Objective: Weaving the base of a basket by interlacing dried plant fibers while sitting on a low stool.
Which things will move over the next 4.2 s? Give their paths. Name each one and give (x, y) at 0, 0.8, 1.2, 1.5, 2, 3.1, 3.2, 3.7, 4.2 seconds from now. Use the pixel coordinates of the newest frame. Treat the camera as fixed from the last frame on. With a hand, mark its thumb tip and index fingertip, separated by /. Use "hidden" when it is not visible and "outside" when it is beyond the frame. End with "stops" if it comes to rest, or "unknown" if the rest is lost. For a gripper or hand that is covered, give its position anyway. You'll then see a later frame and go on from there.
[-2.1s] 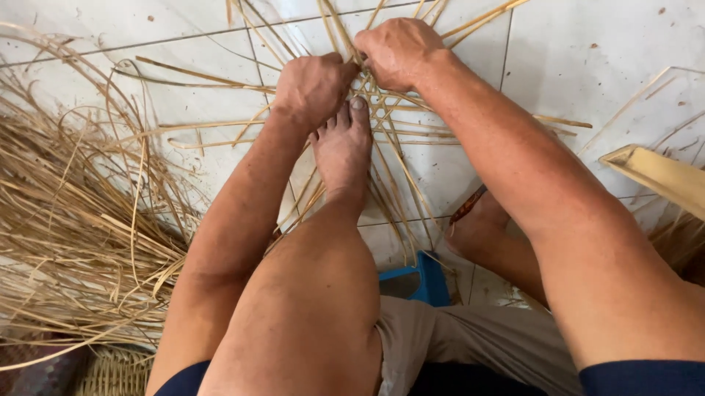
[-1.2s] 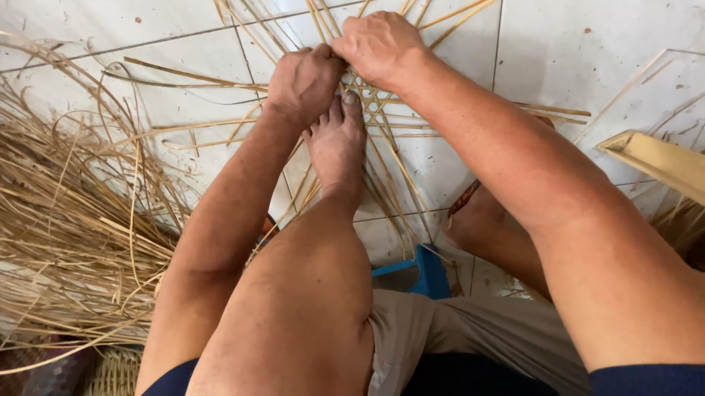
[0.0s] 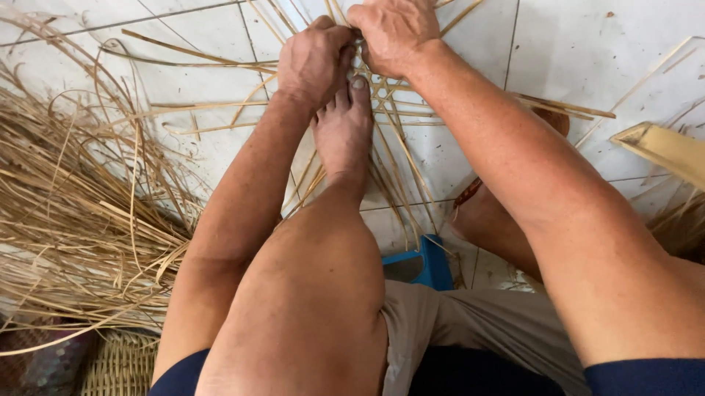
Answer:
left hand: (350, 47)/(353, 41) (354, 37)/(351, 36) (356, 34)/(357, 42) (351, 36)/(358, 46) (353, 47)/(363, 44) (279, 38)/(256, 32) (262, 34)/(236, 26) (336, 75)/(327, 45) (330, 29)/outside
right hand: (370, 43)/(361, 36) (376, 48)/(376, 45) (382, 48)/(379, 42) (414, 45)/(375, 43) (403, 44)/(390, 44) (386, 78)/(367, 39) (383, 78)/(367, 40) (381, 75)/(369, 39) (379, 74)/(366, 37)

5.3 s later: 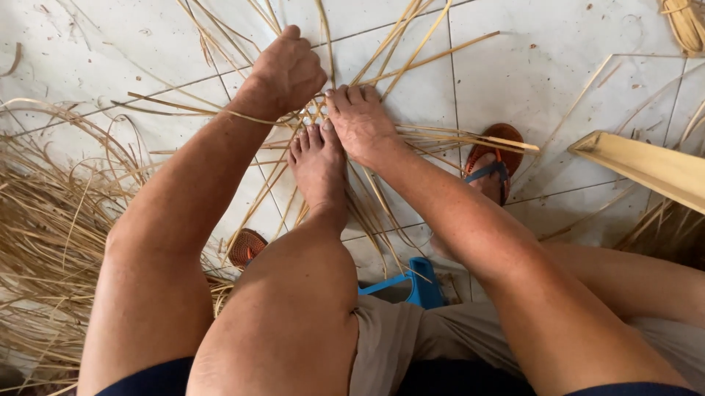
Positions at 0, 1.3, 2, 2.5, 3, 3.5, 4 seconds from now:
left hand: (308, 89)/(303, 86) (268, 131)/(266, 138) (297, 101)/(290, 95) (308, 104)/(309, 97) (307, 103)/(313, 95) (305, 94)/(305, 94) (312, 96)/(304, 93)
right hand: (338, 123)/(329, 91) (344, 128)/(328, 90) (341, 125)/(327, 91) (352, 136)/(326, 92) (352, 136)/(328, 94) (354, 138)/(327, 94) (351, 132)/(326, 93)

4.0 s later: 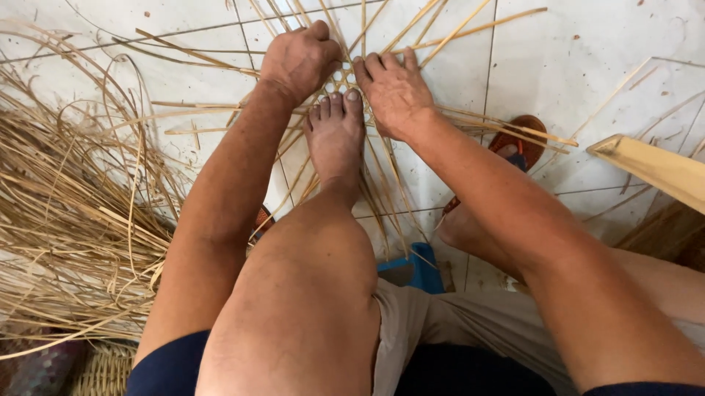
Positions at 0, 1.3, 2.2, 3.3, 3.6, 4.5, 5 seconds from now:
left hand: (340, 59)/(332, 54) (330, 56)/(339, 54) (324, 56)/(331, 43) (325, 56)/(336, 48) (329, 52)/(333, 51) (322, 58)/(320, 52) (320, 54)/(314, 54)
right hand: (378, 103)/(357, 57) (358, 23)/(353, 11) (336, 40)/(331, 25) (385, 55)/(387, 66) (348, 64)/(346, 64) (366, 61)/(352, 57) (364, 84)/(343, 56)

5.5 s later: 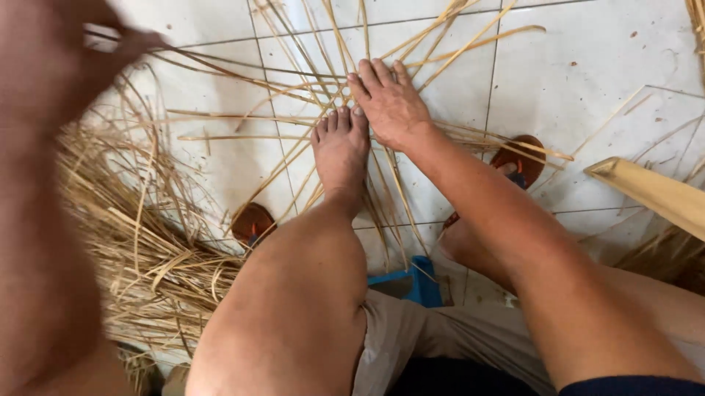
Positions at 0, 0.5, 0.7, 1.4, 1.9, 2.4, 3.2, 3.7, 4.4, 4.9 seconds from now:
left hand: (219, 69)/(190, 63) (319, 122)/(314, 109) (316, 92)/(311, 72) (337, 63)/(343, 52) (334, 54)/(335, 41) (337, 49)/(332, 48) (307, 104)/(298, 110) (348, 36)/(349, 36) (326, 79)/(325, 84) (335, 83)/(328, 86)
right hand: (364, 107)/(350, 74) (362, 106)/(349, 75) (367, 109)/(352, 76) (372, 111)/(352, 74) (365, 113)/(353, 74) (365, 116)/(353, 75) (371, 106)/(354, 72) (360, 108)/(352, 73) (380, 118)/(352, 78) (377, 114)/(354, 77)

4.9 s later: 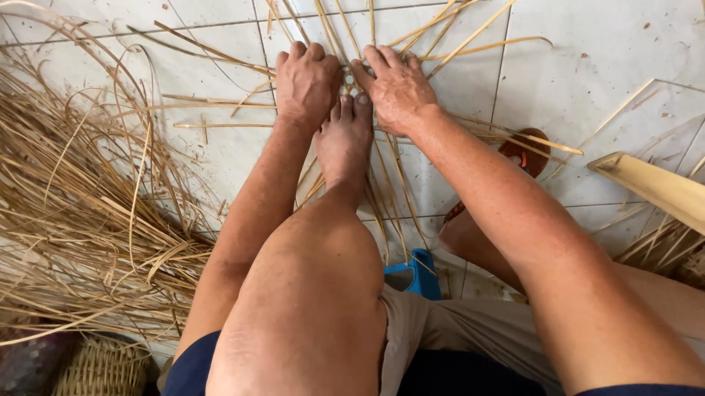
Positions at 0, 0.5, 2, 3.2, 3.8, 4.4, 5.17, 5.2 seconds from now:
woven basket base: (352, 89) (360, 91) (360, 93) (380, 98) (379, 98) (380, 99) (351, 91) (351, 90)
left hand: (337, 71)/(329, 74) (329, 75)/(328, 71) (208, 140)/(184, 116) (381, 81)/(382, 64) (375, 80)/(378, 78) (376, 65)/(369, 75) (294, 69)/(296, 56) (295, 69)/(297, 55)
right hand: (379, 104)/(356, 65) (404, 62)/(368, 41) (397, 100)/(397, 105) (393, 64)/(393, 64) (393, 65)/(395, 64) (402, 76)/(380, 65) (388, 64)/(383, 61) (385, 63)/(380, 61)

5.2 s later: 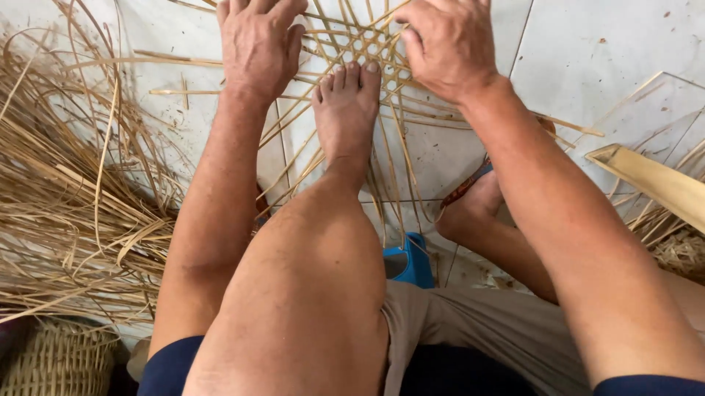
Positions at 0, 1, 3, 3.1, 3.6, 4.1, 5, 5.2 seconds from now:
woven basket base: (361, 57) (354, 58) outside outside (383, 26) (366, 67) stops
left hand: (298, 25)/(302, 9) (320, 40)/(323, 32) (314, 52)/outside (309, 93)/(276, 34) (298, 141)/(315, 101) (286, 168)/(291, 159) outside outside/(330, 4)
right hand: (405, 29)/(399, 26) (386, 46)/(363, 23) outside outside (459, 45)/(449, 21) (425, 94)/(421, 63) (397, 75)/(399, 54) (398, 75)/(401, 52)

